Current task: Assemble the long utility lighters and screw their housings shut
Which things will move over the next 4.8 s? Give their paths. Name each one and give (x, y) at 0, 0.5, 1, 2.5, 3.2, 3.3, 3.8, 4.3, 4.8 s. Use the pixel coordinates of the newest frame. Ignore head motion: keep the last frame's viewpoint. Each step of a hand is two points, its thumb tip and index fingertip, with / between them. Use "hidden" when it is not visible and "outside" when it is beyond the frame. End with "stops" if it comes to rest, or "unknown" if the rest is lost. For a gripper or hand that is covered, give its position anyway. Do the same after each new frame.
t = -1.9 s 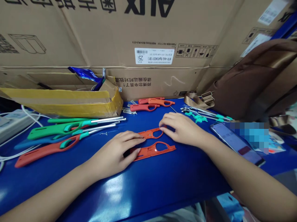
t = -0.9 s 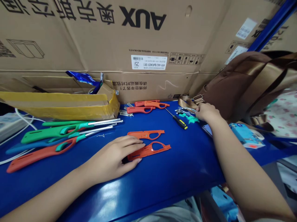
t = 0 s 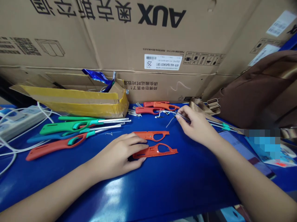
metal nozzle tube with teal collar and wires: (186, 117) (188, 116) (190, 108) (178, 116) (166, 123) (167, 122) (166, 127) (175, 126) (169, 125)
metal nozzle tube with teal collar and wires: (188, 117) (192, 115) (203, 104) (199, 104) (203, 101) (203, 105) (210, 103) (178, 108) (167, 113)
left hand: (143, 157)/(150, 149) (149, 139)/(155, 135) (185, 121)/(183, 107) (185, 104)/(185, 106) (177, 102)/(186, 107) (176, 104)/(186, 106) (179, 110)/(186, 110) (185, 113)/(185, 109) (168, 103)/(173, 98)
right hand: (178, 117)/(179, 117) (180, 115)/(181, 116) (193, 103)/(192, 107) (192, 105)/(191, 103) (196, 102)/(198, 101) (194, 105)/(196, 102) (201, 100)/(203, 99) (178, 113)/(174, 116) (175, 119)/(176, 116)

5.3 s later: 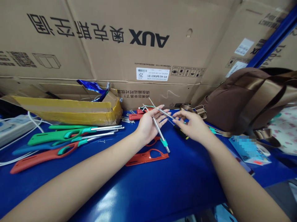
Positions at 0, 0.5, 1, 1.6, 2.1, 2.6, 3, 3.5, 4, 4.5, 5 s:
red lighter housing half, open side up: (147, 157) (147, 157) (147, 157) (148, 156) (146, 156) (139, 151) stops
metal nozzle tube with teal collar and wires: (159, 131) (159, 132) (160, 132) (168, 133) (169, 145) (168, 148) (168, 147) (159, 148) (158, 149) (154, 151) (165, 146)
metal nozzle tube with teal collar and wires: (169, 116) (198, 116) (196, 123) (196, 123) (196, 123) (196, 123) hidden hidden hidden hidden hidden
left hand: (159, 110)/(165, 105) (159, 114)/(165, 109) (154, 109)/(162, 105) (144, 157)/(150, 147) (140, 161)/(142, 158) (133, 156)/(135, 152) (139, 153)/(143, 149) (139, 150)/(143, 151) (137, 151)/(142, 150) (136, 149)/(142, 146) (136, 149)/(141, 147)
right hand: (174, 121)/(172, 119) (204, 125)/(204, 122) (158, 128)/(160, 130) (173, 135)/(173, 135) (163, 143)/(164, 144) (163, 147)/(162, 149) (162, 147)/(161, 149) (153, 151)/(151, 150) (153, 152)/(152, 152) (154, 150)/(154, 153) (163, 149)/(161, 148)

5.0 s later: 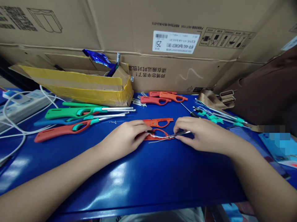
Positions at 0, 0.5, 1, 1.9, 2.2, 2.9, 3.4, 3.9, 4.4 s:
red lighter housing half, open side up: (151, 137) (151, 137) (151, 137) (153, 143) (152, 143) (153, 145) stops
metal nozzle tube with teal collar and wires: (181, 134) (182, 134) (182, 135) (176, 146) (176, 146) (167, 146) (166, 147) (189, 145) (189, 145)
left hand: (148, 133)/(153, 131) (148, 133)/(151, 132) (148, 134)/(151, 134) (151, 138)/(155, 139) (152, 139)/(156, 138) (152, 142)/(156, 140) (153, 142)/(157, 140) (150, 143)/(160, 137) (151, 143)/(158, 140)
right hand: (178, 136)/(176, 135) (177, 134)/(178, 138) (178, 133)/(180, 139) (174, 143)/(179, 146) (171, 143)/(172, 140) (163, 141)/(156, 143) (164, 143)/(157, 144) (173, 124)/(169, 124) (202, 114)/(201, 114)

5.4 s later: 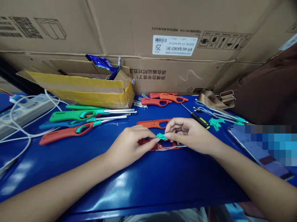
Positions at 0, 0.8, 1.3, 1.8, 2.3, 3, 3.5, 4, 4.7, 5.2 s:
metal nozzle tube with teal collar and wires: (183, 146) (179, 144) (184, 144) hidden hidden (187, 140) stops
teal plastic trigger: (161, 136) (164, 142) (163, 143) (163, 142) (162, 143) (162, 143) (161, 142) (161, 141) (161, 138) (162, 137)
left hand: (159, 141)/(158, 143) (156, 143)/(158, 143) (155, 143)/(158, 144) (153, 143)/(158, 143) (153, 145)/(158, 144) (154, 144)/(158, 143) (154, 145)/(160, 143) (154, 146)/(155, 147) (154, 142)/(154, 142) (156, 145)/(155, 143)
right hand: (163, 137)/(166, 134) (172, 142)/(171, 147) (170, 144)/(170, 149) (170, 143)/(171, 148) (169, 144)/(171, 149) (169, 145)/(170, 151) (164, 145)/(167, 146) (165, 144)/(168, 147) (166, 140)/(169, 144) (166, 139)/(169, 143)

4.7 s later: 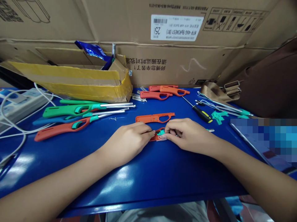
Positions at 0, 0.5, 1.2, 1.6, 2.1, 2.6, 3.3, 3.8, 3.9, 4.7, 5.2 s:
metal nozzle tube with teal collar and wires: (187, 134) (187, 134) (187, 133) (186, 133) (182, 134) (180, 134) hidden hidden hidden (184, 137) (185, 137)
teal plastic trigger: (161, 133) (161, 132) (162, 131) (161, 132) (162, 133) (163, 131) (161, 136) (161, 137) (161, 137) (160, 139) (160, 140)
left hand: (154, 137)/(154, 137) (155, 141)/(154, 137) (155, 139)/(157, 136) (155, 140)/(158, 136) (155, 140)/(158, 134) (151, 138)/(160, 137) (159, 141)/(160, 143) (159, 142)/(162, 145) (159, 143)/(162, 146) (156, 143)/(160, 148) (156, 143)/(159, 148)
right hand: (166, 134)/(169, 138) (166, 133)/(170, 137) (165, 133)/(165, 133) (165, 134)/(164, 139) (168, 135)/(163, 133) (171, 135)/(172, 136) (169, 141)/(173, 143) (170, 140)/(171, 143) (169, 140)/(171, 143) (176, 142)/(175, 146) (177, 142)/(174, 145)

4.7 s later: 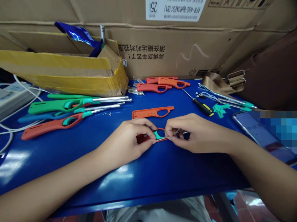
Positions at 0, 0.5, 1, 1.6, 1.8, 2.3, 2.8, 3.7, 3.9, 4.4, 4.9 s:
metal nozzle tube with teal collar and wires: (183, 133) (184, 132) (185, 132) (183, 132) (183, 132) (183, 132) (181, 132) (177, 133) (180, 133) stops
left hand: (154, 139)/(158, 144) (153, 139)/(157, 144) (153, 139)/(159, 144) (155, 140)/(158, 142) (155, 141)/(158, 142) (154, 140)/(156, 139) (153, 140)/(157, 136) (140, 114)/(146, 110) (134, 99)/(136, 95) (142, 93)/(147, 86) (147, 95)/(147, 90)
right hand: (175, 138)/(173, 142) (176, 137)/(173, 141) (177, 138)/(174, 141) (177, 138)/(174, 141) (176, 138)/(173, 140) (176, 138)/(173, 140) (173, 138)/(161, 135) (168, 137)/(167, 136) (170, 137)/(169, 136) (171, 137)/(170, 137) (172, 138)/(172, 138)

